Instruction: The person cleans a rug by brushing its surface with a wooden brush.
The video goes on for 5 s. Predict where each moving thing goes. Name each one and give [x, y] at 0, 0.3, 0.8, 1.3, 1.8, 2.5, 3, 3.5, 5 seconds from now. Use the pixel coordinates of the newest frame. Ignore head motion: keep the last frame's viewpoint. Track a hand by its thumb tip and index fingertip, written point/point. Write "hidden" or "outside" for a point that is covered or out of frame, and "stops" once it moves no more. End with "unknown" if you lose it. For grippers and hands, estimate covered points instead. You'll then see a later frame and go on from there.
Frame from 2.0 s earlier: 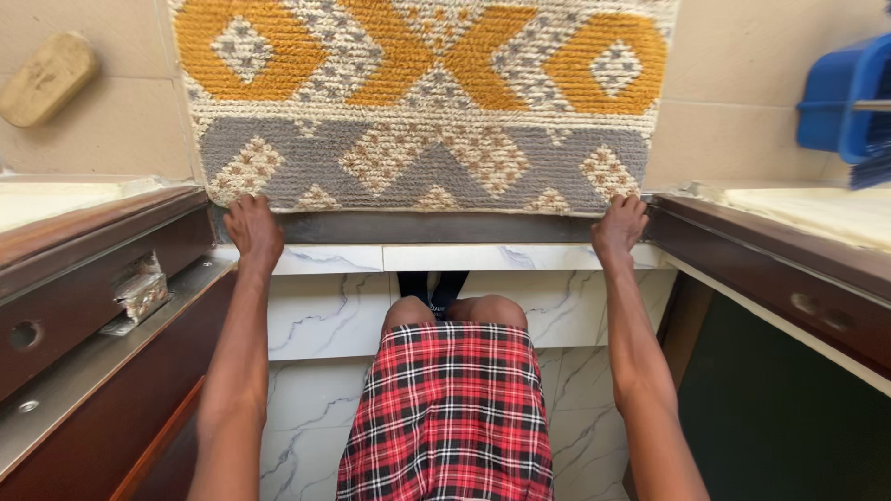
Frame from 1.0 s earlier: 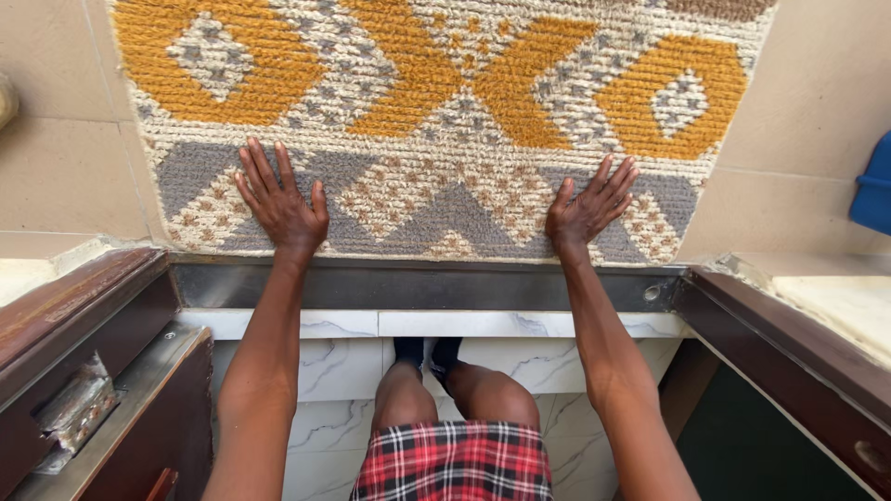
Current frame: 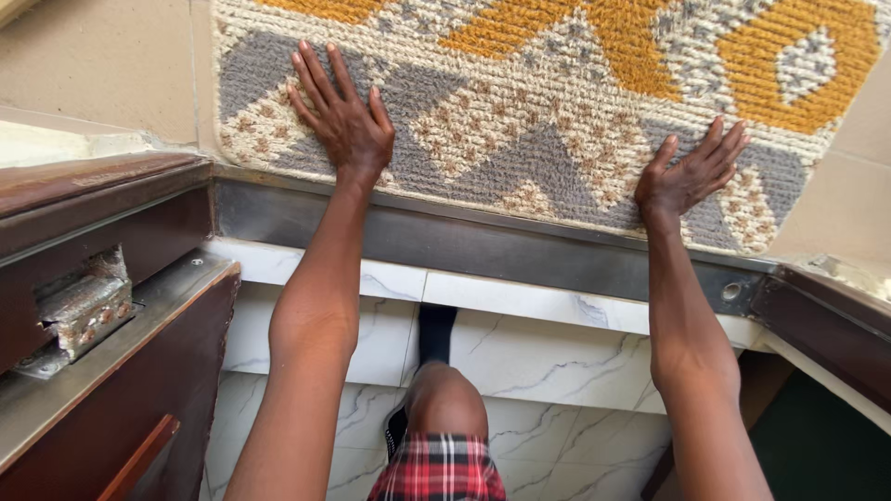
patterned yellow, grey and cream rug: [536, 111] [536, 75] [541, 65] [547, 8] outside [529, 1] [512, 63] [519, 108] [526, 89]
wooden scrub brush: [11, 8] [11, 8] [11, 8] [11, 8] [11, 8] outside [764, 96] [747, 151] [729, 154]
left hand: [370, 86]/[326, 46] [364, 85]/[315, 42] [368, 88]/[316, 46] [364, 92]/[311, 50] [369, 91]/[315, 49] [388, 114]/[340, 76] [391, 98]/[345, 57] [406, 88]/[373, 40] [493, 73]/[482, 24]
right hand: [672, 135]/[724, 115] [663, 133]/[717, 112] [667, 128]/[717, 111] [661, 133]/[713, 113] [578, 77]/[630, 48] [256, 35]/outside [716, 142]/[780, 143] [698, 175]/[754, 176] [713, 143]/[764, 150]

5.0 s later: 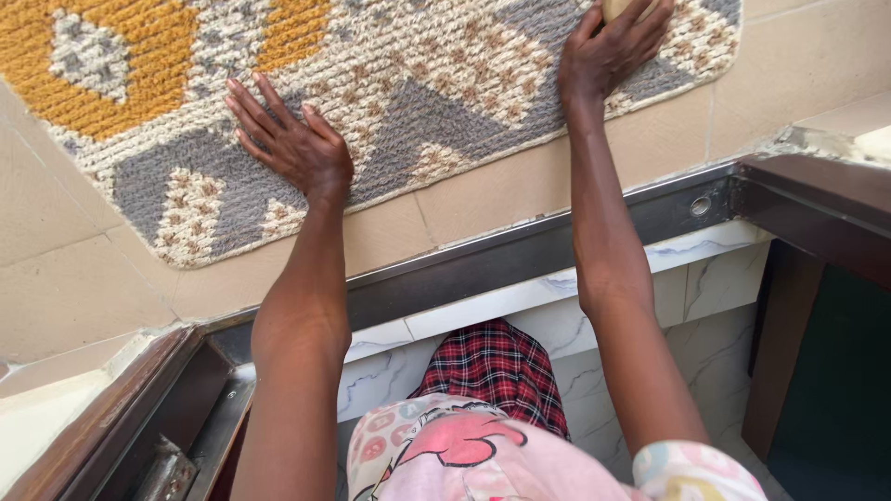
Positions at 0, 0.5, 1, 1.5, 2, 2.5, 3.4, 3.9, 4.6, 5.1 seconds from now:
patterned yellow, grey and cream rug: [348, 97] [355, 113] [363, 111] [356, 105] [337, 100] [316, 81] [337, 72] [337, 86] [323, 87] [329, 109]
wooden scrub brush: [624, 8] [469, 54] [507, 66] [539, 77] [384, 135] [637, 12] [419, 125] [487, 60] [712, 33] [696, 57]
left hand: [306, 107]/[255, 77] [312, 111]/[263, 82] [322, 110]/[274, 84] [317, 115]/[268, 88] [308, 116]/[258, 89] [299, 112]/[242, 81] [302, 111]/[247, 80] [302, 111]/[248, 80] [301, 106]/[246, 77] [298, 113]/[245, 86]
right hand: [602, 4]/outside [467, 84]/[498, 43] [767, 2]/outside [558, 126]/[571, 92] [420, 182]/[426, 138] [612, 76]/[660, 42] [443, 171]/[455, 129] [495, 119]/[527, 80] [653, 77]/[711, 61] [631, 83]/[687, 74]

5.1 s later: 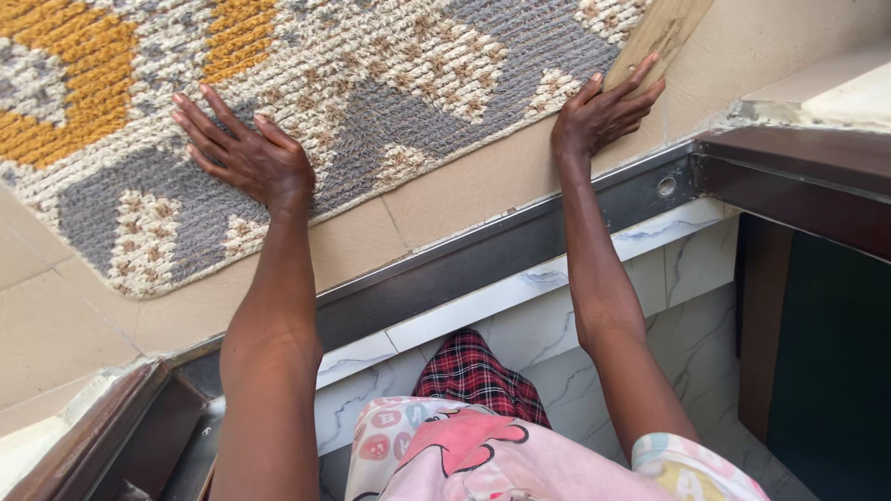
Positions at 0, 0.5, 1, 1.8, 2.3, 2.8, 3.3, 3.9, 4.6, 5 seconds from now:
patterned yellow, grey and cream rug: [292, 111] [318, 113] [325, 112] [328, 84] [336, 89] [338, 92] [339, 92] [322, 89] [325, 91] [330, 95]
wooden scrub brush: [660, 39] [668, 28] [659, 23] [554, 14] [416, 91] [441, 50] outside outside [743, 9] [278, 30]
left hand: [258, 116]/[198, 89] [233, 121]/[183, 92] [291, 84]/[228, 93] [298, 85]/[232, 91] [299, 89]/[235, 96] [297, 94]/[239, 104] [304, 90]/[242, 97] [298, 89]/[231, 97] [300, 88]/[233, 95] [299, 92]/[230, 104]
right hand: [597, 73]/[651, 60] [591, 80]/[647, 66] [584, 76]/[641, 61] [547, 76]/[573, 36] [456, 139]/[461, 102] [463, 113]/[478, 71] [628, 37]/[673, 14] [684, 26]/[730, 12] [695, 27]/[738, 27] [341, 84]/[338, 38]

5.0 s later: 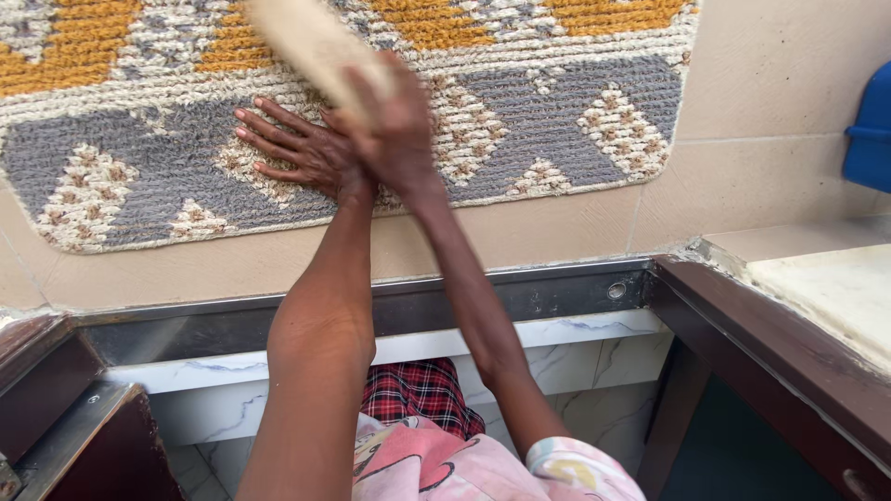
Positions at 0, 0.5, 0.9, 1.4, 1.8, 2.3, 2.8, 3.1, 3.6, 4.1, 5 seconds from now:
patterned yellow, grey and cream rug: [348, 111] [341, 118] [339, 111] [342, 117] [340, 125] [354, 134] [360, 136] [353, 121] [342, 134] [338, 125] [333, 125]
wooden scrub brush: [317, 45] [437, 65] [703, 96] [388, 61] [584, 63] [593, 79] [603, 84] [526, 73] [724, 109] [504, 130] [730, 113]
left hand: [320, 99]/[248, 93] [323, 103]/[255, 94] [322, 100]/[252, 96] [325, 107]/[257, 105] [318, 101]/[252, 95] [321, 95]/[258, 86] [241, 117]/[180, 101] [246, 114]/[180, 94] [245, 125]/[183, 108] [249, 120]/[181, 98] [246, 126]/[179, 110]
right hand: [362, 108]/[372, 69] [440, 112]/[467, 81] [641, 120]/[679, 120] [409, 127]/[424, 90] [570, 121]/[605, 109] [554, 116]/[603, 98] [585, 111]/[626, 93] [500, 116]/[528, 80] [668, 135]/[716, 128] [504, 176]/[519, 145] [661, 142]/[725, 141]

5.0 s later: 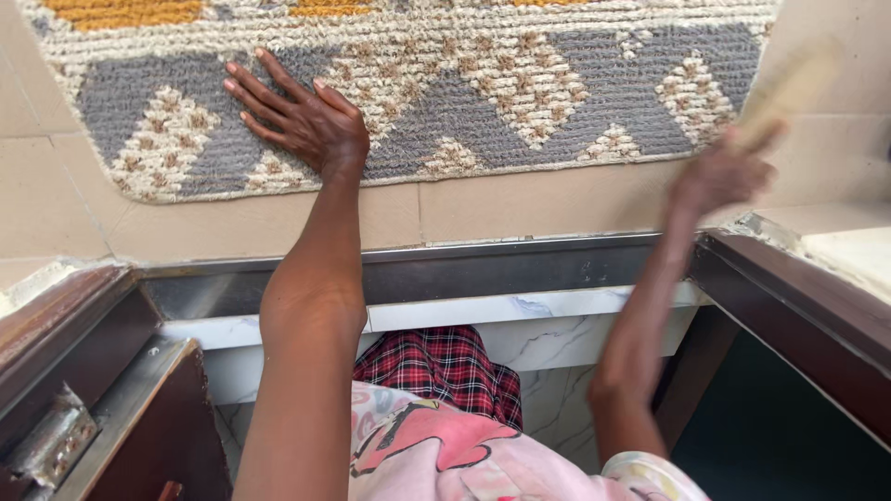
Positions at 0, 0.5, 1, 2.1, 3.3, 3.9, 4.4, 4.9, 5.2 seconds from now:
patterned yellow, grey and cream rug: [404, 86] [411, 88] [409, 81] [412, 89] [403, 31] [415, 36] [403, 22] [403, 13] [403, 12]
wooden scrub brush: [787, 95] [722, 75] [607, 20] [580, 35] [586, 7] [591, 14] [585, 13] outside outside
left hand: [314, 82]/[259, 59] [312, 72]/[260, 48] [301, 70]/[242, 43] [333, 91]/[259, 70] [323, 93]/[245, 63] [320, 91]/[248, 63] outside outside outside
right hand: [715, 121]/[776, 123] [662, 120]/[702, 102] [583, 52]/[625, 23] [551, 68]/[599, 42] [554, 77]/[630, 45] [557, 76]/[633, 44] [553, 86]/[624, 48] [480, 4]/outside [453, 20]/outside

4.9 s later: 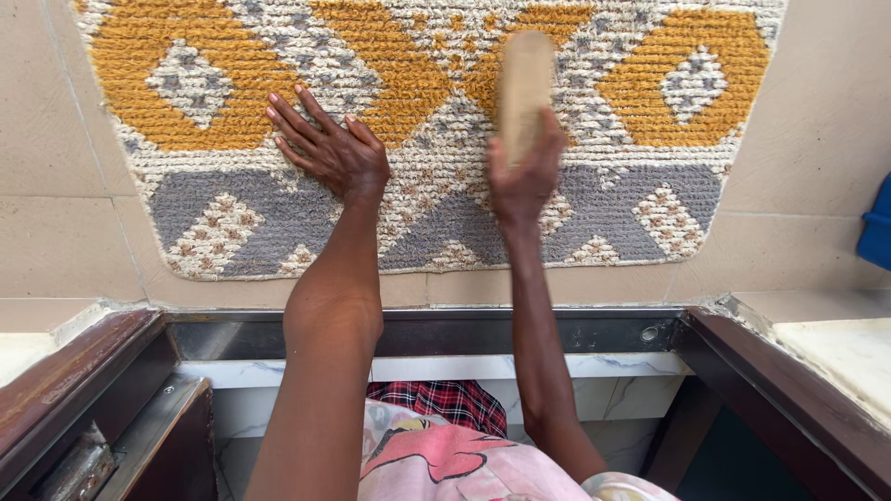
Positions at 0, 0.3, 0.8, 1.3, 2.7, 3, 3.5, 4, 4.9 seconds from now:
patterned yellow, grey and cream rug: [429, 132] [429, 131] [426, 123] [422, 124] [411, 131] [412, 133] [420, 124] stops
wooden scrub brush: [525, 100] [449, 98] [510, 99] [745, 159] [734, 159] [422, 80] [778, 150] [402, 58] [676, 58]
right hand: [493, 137]/[545, 109] [470, 140]/[486, 104] [496, 147]/[528, 121] [689, 151]/[735, 156] [672, 166]/[719, 173] [437, 134]/[472, 102] [736, 147]/[762, 171] [432, 108]/[450, 70] [635, 103]/[680, 97]

